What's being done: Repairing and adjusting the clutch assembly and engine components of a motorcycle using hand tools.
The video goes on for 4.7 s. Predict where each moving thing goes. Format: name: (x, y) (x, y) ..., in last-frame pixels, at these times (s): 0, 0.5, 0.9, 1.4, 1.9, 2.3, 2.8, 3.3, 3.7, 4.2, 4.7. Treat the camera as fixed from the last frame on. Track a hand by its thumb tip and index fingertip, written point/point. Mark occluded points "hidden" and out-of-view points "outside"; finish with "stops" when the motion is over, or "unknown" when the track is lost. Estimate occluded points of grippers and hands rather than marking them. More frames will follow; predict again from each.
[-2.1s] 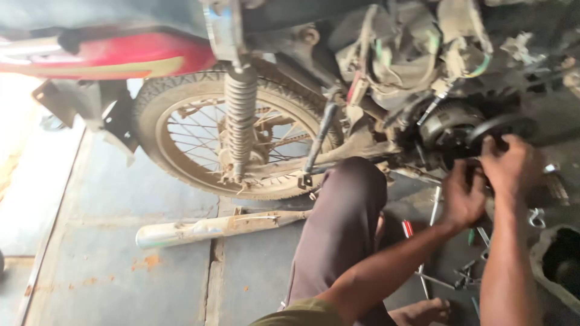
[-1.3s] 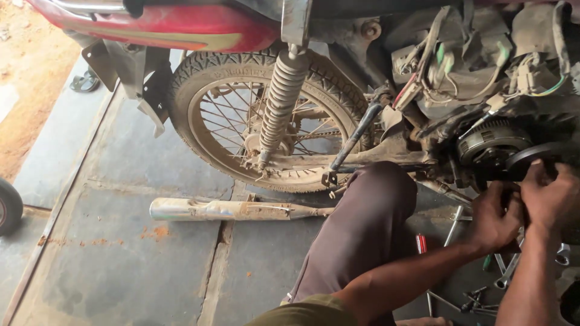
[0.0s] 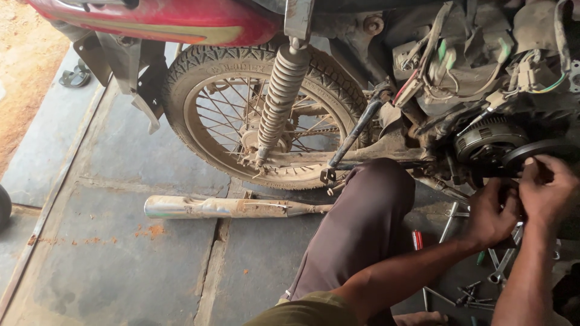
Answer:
left hand: (514, 192)/(508, 191) (515, 194)/(509, 192) (514, 192)/(509, 190) (512, 192)/(504, 194) (510, 190)/(504, 187) (509, 191)/(503, 186) (507, 189)/(501, 189) (507, 192)/(499, 190) (507, 192)/(499, 191) (507, 194)/(500, 194) (501, 192)/(496, 192)

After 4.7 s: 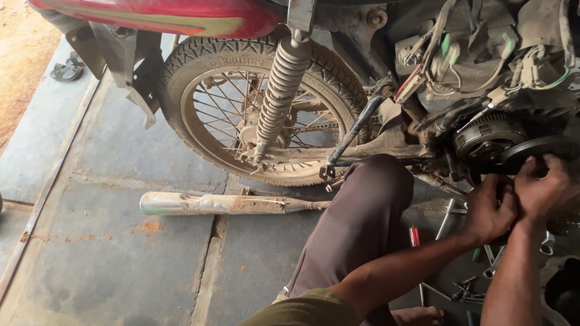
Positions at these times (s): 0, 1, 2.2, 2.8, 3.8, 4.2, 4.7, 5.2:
left hand: (511, 188)/(505, 188) (519, 189)/(514, 187) (531, 195)/(526, 192) (538, 205)/(509, 169) (552, 209)/(514, 169) (552, 211)/(515, 165) (548, 215)/(518, 163) (545, 205)/(512, 162)
right hand: (534, 167)/(539, 163) (544, 162)/(552, 160) (556, 156)/(547, 172) (562, 154)/(551, 162) (561, 154)/(550, 163) (568, 157)/(559, 162) (557, 171)/(568, 167) (555, 166)/(566, 163)

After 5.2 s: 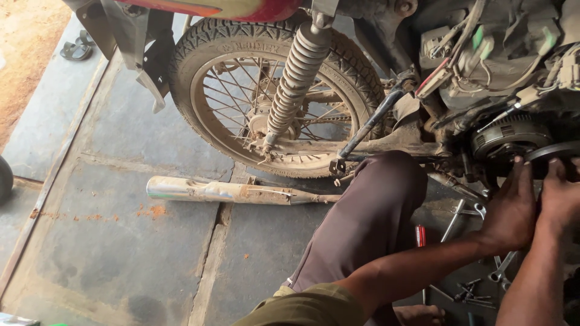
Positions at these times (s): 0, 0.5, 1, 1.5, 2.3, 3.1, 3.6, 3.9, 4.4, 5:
red-handled screwdriver: (420, 237) (420, 237) (420, 237) (420, 237) (420, 237) (407, 238) (437, 238) outside outside outside
left hand: (547, 208)/(518, 164) (551, 212)/(527, 163) (573, 225)/(550, 172) outside/(562, 177) (560, 224)/(535, 183) (544, 222)/(540, 216) (554, 223)/(549, 216) outside outside outside
right hand: (554, 169)/(565, 167) (563, 177)/(578, 174) outside outside outside (407, 255)/(415, 254) (443, 246)/(448, 249) outside outside outside

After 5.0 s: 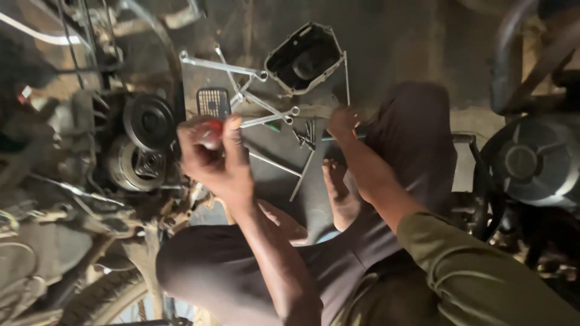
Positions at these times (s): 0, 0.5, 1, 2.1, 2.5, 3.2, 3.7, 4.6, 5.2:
red-handled screwdriver: (212, 132) (239, 100) (81, 169) (102, 160) (105, 162) (108, 159) (110, 156) (109, 157) (101, 168)
orange-handled pliers: (344, 114) (316, 75) hidden outside outside outside outside outside outside
left hand: (231, 117)/(218, 137) (259, 90)/(247, 112) (97, 143)/(94, 179) (124, 139)/(121, 151) (127, 139)/(123, 163) (123, 137)/(127, 146) (128, 133)/(122, 155) (124, 137)/(109, 152) (123, 137)/(101, 133)
right hand: (335, 120)/(344, 110) (319, 53)/(323, 63) (202, 137)/(207, 74) (174, 199)/(107, 176) (171, 196)/(103, 181) (165, 180)/(93, 217) (190, 166)/(129, 175) (165, 141)/(85, 165) (141, 181)/(55, 227)

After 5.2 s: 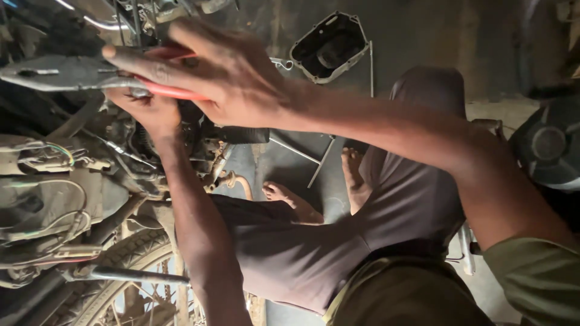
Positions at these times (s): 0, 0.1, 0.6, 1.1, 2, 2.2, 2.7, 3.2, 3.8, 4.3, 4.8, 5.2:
red-handled screwdriver: (140, 92) (139, 91) (141, 91) (140, 89) (139, 85) (136, 81) (142, 67) (144, 67) (141, 62) stops
orange-handled pliers: (113, 76) (113, 72) (135, 73) (128, 83) (109, 69) (108, 62) (128, 40) (139, 37) (141, 74) (138, 25) (149, 14) (134, 33)
left hand: (158, 63)/(140, 60) (165, 67)/(161, 60) (162, 71)/(147, 85) (149, 63)/(130, 64) (157, 61)/(139, 71) (154, 57)/(141, 55) (163, 47)/(159, 64) (155, 38)/(155, 62) (156, 45)/(154, 47) (162, 55)/(154, 57) (155, 42)/(152, 67) (156, 39)/(150, 68)
right hand: (172, 76)/(110, 60) (169, 71)/(111, 56) (204, 78)/(140, 59) (187, 78)/(142, 69) (166, 65)/(108, 48) (176, 53)/(105, 43) (209, 61)/(138, 23) (216, 55)/(142, 22) (187, 56)/(130, 47) (188, 40)/(133, 17) (197, 23)/outside (202, 45)/(147, 19)

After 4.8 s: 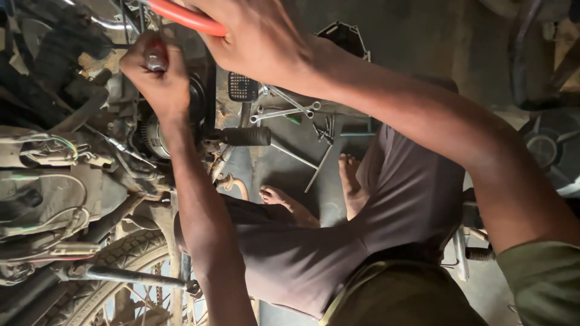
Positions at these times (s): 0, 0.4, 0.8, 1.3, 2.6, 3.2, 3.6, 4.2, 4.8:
red-handled screwdriver: (156, 54) (152, 57) (150, 57) hidden (171, 42) (163, 44) (176, 44) (157, 40) (163, 55)
orange-handled pliers: (168, 9) (152, 27) (152, 31) (145, 54) (195, 24) (183, 27) (183, 24) (180, 22) (166, 39)
left hand: (167, 38)/(163, 62) (168, 35)/(160, 63) (165, 34)/(159, 63) (148, 47)/(130, 50) (185, 30)/(172, 53) (180, 25)/(165, 54) (194, 31)/(178, 51) (175, 27)/(156, 42) (171, 37)/(151, 33)
right hand: (213, 20)/outside (216, 43)/(166, 13) (220, 48)/(172, 15) (195, 42)/(138, 31) (214, 27)/(210, 17) (216, 37)/(196, 17) (219, 35)/(196, 16) (221, 33)/(191, 10) (223, 28)/(176, 18)

